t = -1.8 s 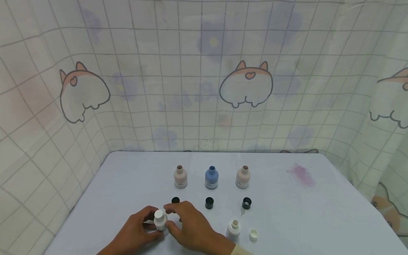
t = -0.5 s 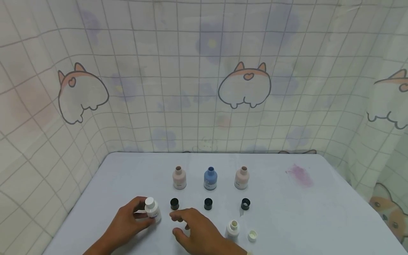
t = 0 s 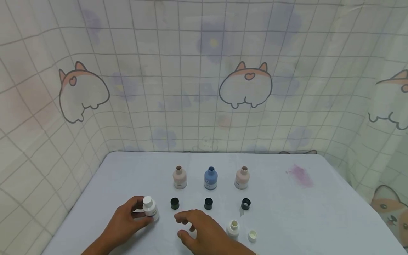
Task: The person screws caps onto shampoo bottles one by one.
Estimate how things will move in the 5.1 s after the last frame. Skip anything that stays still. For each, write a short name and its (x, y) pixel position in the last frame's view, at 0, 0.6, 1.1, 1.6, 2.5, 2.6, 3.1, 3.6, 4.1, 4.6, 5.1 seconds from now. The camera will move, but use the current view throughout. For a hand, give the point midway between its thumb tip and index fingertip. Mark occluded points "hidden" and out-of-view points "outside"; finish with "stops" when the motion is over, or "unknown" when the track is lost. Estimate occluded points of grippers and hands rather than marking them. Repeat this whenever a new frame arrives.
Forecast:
white bottle with white cap: (150, 208) (149, 206) (148, 203) (147, 201) (144, 197) (144, 197) (143, 196) (142, 195) (141, 194) stops
left hand: (154, 206) (152, 204) (151, 202) (150, 199) (148, 196) (148, 196) (147, 194) (146, 193) (145, 193) stops
right hand: (176, 222) (181, 222) (186, 221) (191, 219) (201, 213) (202, 213) (211, 211) (220, 211) (228, 212) (235, 214) (241, 214)

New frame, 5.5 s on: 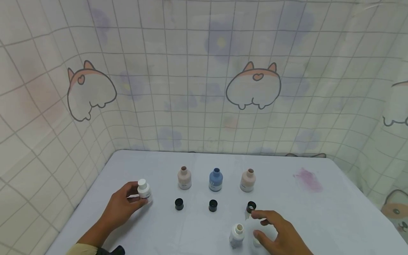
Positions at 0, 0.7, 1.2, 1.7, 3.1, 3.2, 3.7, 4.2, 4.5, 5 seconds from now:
white bottle with white cap: (144, 190) (144, 189) (143, 188) (141, 186) (138, 183) (138, 183) (136, 182) stops
left hand: (148, 189) (146, 188) (145, 187) (144, 185) (140, 183) (140, 182) (139, 181) stops
right hand: (249, 219) (253, 220) (254, 221) (254, 221) (255, 221) stops

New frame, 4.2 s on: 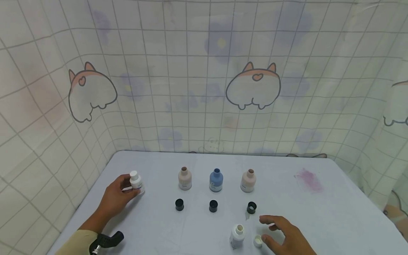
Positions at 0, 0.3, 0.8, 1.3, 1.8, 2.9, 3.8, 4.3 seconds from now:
left hand: (139, 181) (138, 181) (137, 181) (137, 182) (136, 181) (132, 171) (167, 190) (182, 200)

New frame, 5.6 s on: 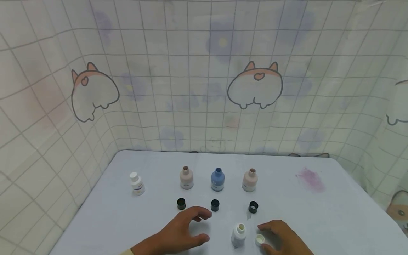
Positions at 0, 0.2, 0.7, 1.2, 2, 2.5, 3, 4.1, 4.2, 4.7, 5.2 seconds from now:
white bottle cap: (260, 240) (260, 240) (260, 240) (260, 240) (260, 240) (260, 237) (260, 235) (260, 233) stops
left hand: (210, 220) (213, 222) (220, 226) unknown

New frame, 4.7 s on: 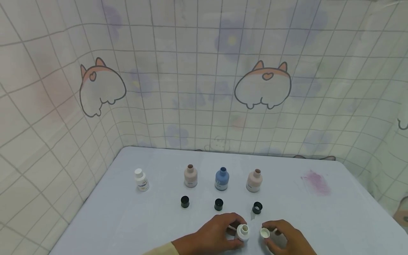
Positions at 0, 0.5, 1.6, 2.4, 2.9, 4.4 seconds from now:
white bottle cap: (265, 233) (264, 231) (263, 227) (260, 226) (261, 225) (252, 225)

